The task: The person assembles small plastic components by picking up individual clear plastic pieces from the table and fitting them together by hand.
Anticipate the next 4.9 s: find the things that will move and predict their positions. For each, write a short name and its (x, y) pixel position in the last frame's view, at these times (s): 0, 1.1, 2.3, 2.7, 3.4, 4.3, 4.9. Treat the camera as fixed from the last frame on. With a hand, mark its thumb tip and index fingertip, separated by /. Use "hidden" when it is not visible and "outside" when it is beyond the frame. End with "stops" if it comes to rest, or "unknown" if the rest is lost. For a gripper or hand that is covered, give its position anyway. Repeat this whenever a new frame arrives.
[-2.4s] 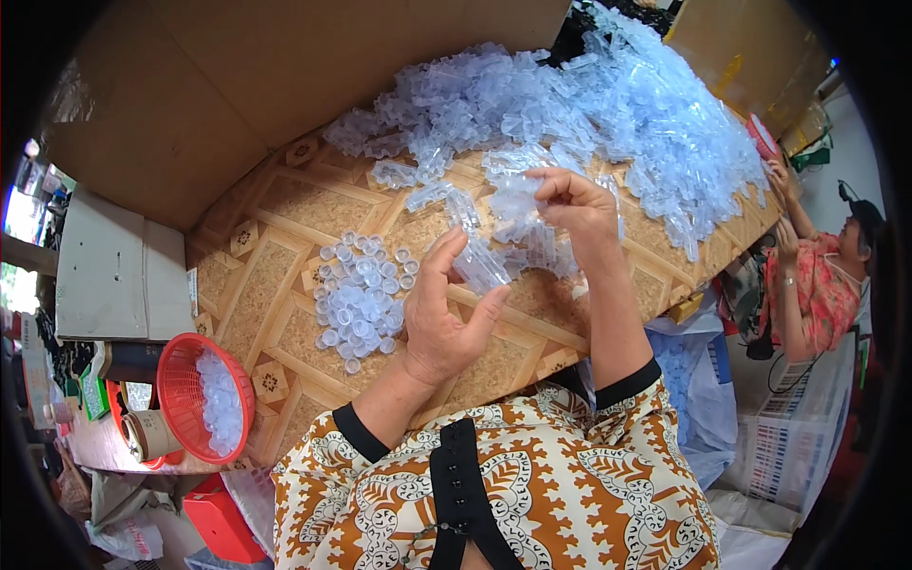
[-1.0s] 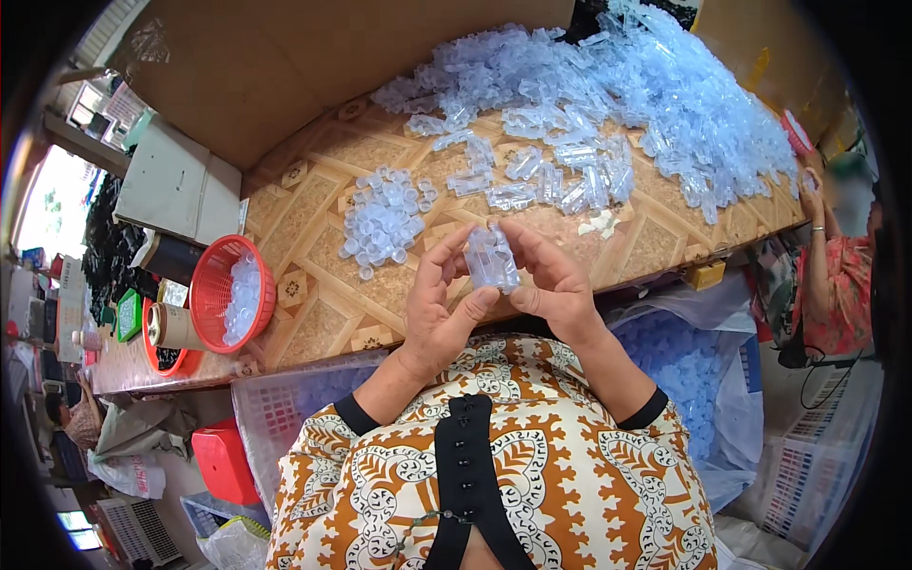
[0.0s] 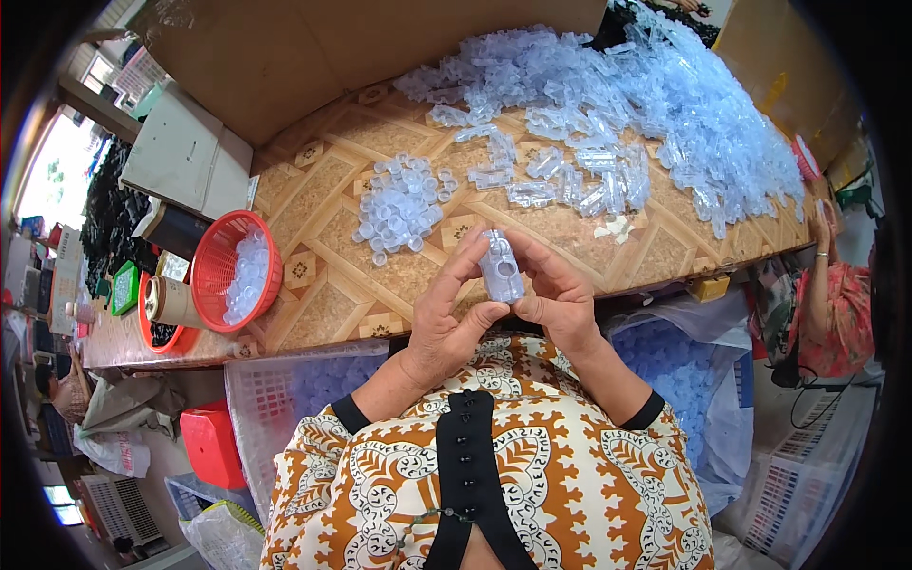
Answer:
clear plastic casing: (500, 268) (490, 268) (434, 270) (444, 280) (469, 291) (456, 295) (473, 307)
small round clear plastic cap: hidden (442, 196) (442, 196) (444, 195) (467, 273) hidden hidden
left hand: (505, 308)/(485, 240) (493, 305)/(482, 250) (448, 273)/(432, 249) (457, 289)/(442, 266) (476, 296)/(462, 267) (481, 300)/(469, 278) (484, 322)/(479, 278)
right hand: (514, 311)/(507, 233) (494, 308)/(496, 238) (472, 253)/(460, 227) (468, 201)/(455, 197) (480, 270)/(472, 266) (486, 288)/(470, 282) (485, 289)/(469, 269)

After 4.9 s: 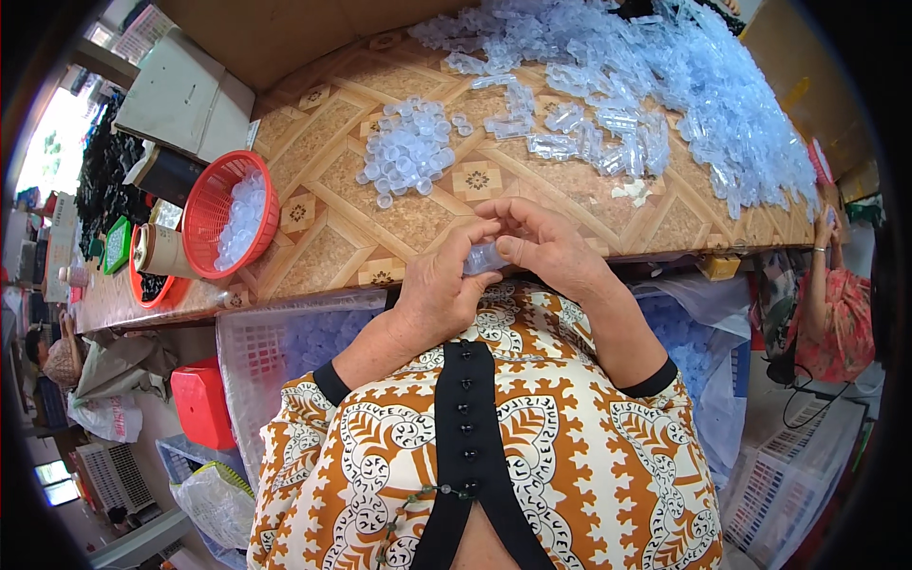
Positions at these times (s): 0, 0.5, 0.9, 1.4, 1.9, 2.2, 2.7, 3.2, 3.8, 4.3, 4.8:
clear plastic casing: (483, 258) (492, 265) (488, 238) (478, 234) (472, 262) (466, 274) (475, 299) (436, 256) (467, 235) (333, 259) (316, 254)
clear plastic half shell: hidden hidden hidden hidden hidden hidden hidden hidden hidden (510, 126) (502, 155)
left hand: (494, 274)/(491, 227) (497, 279)/(510, 224) (490, 256)/(495, 204) (487, 251)/(472, 213) (459, 221)/(475, 219) (452, 217)/(480, 235) (472, 255)/(486, 261) (393, 210)/(429, 212) (473, 234)/(454, 211) (311, 241)/(299, 230) (446, 225)/(449, 203)
right hand: (497, 240)/(480, 218) (499, 251)/(484, 237) (499, 226)/(478, 208) (503, 228)/(495, 198) (490, 244)/(490, 247) (479, 256)/(462, 224) (480, 298)/(455, 222) (447, 251)/(445, 194) (476, 254)/(476, 235) (524, 163)/(521, 137) (518, 172)/(510, 153)

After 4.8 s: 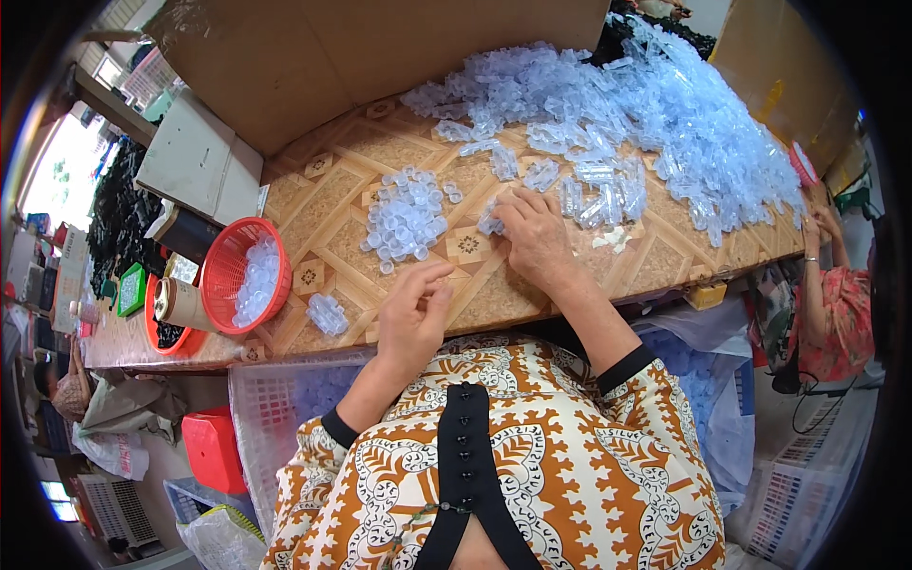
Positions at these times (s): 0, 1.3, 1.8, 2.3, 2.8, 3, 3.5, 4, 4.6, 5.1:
clear plastic half shell: (492, 218) (483, 244) (487, 244) (490, 243) (497, 253) (497, 250) (494, 250) stops
clear plastic half shell: hidden (537, 175) (538, 182) (516, 232) (508, 246) (517, 242) (543, 221) (525, 224) stops
left hand: (443, 288)/(445, 268) (483, 255)/(468, 225) (487, 253)/(474, 225) (497, 261)/(481, 221) (505, 279)/(496, 225) (500, 278)/(493, 227) (495, 270)/(486, 227) stops
right hand: (507, 232)/(499, 216) (556, 193)/(553, 180) (540, 186)/(540, 169) (533, 203)/(513, 211) (518, 219)/(499, 220) (523, 222)/(506, 221) (576, 224)/(576, 207) (555, 239)/(547, 222) (568, 215)/(563, 180) (558, 178)/(553, 156)

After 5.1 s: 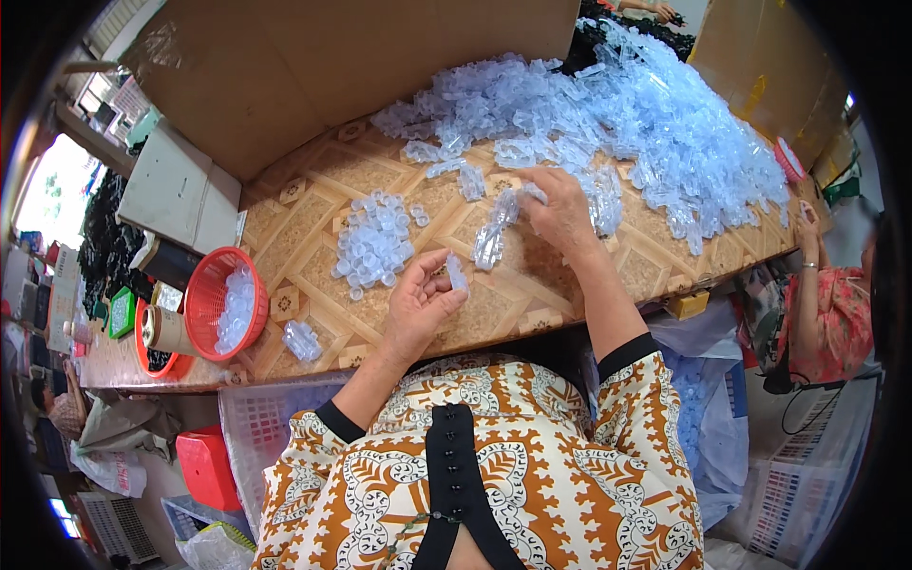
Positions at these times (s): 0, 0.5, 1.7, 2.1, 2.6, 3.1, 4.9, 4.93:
clear plastic half shell: (456, 274) (481, 196) (478, 193) (478, 194) (478, 208) (480, 212) (470, 185) (470, 184)
clear plastic half shell: hidden (505, 162) (506, 188) (492, 192) (510, 160) (510, 160) hidden hidden
clear plastic shell with round hole: hidden hidden hidden hidden (531, 151) (526, 153) (474, 181) (474, 180)
left hand: (460, 295)/(448, 253) (495, 213)/(471, 181) (493, 218)/(465, 173) (492, 220)/(467, 173) (492, 224)/(464, 188) (494, 229)/(468, 195) (480, 209)/(450, 166) (481, 209)/(451, 165)
right hand: (527, 195)/(521, 172) (509, 166)/(508, 147) (519, 191)/(485, 168) (500, 193)/(476, 167) (552, 152)/(543, 133) (531, 186)/(523, 162) (486, 208)/(468, 155) (487, 205)/(469, 154)

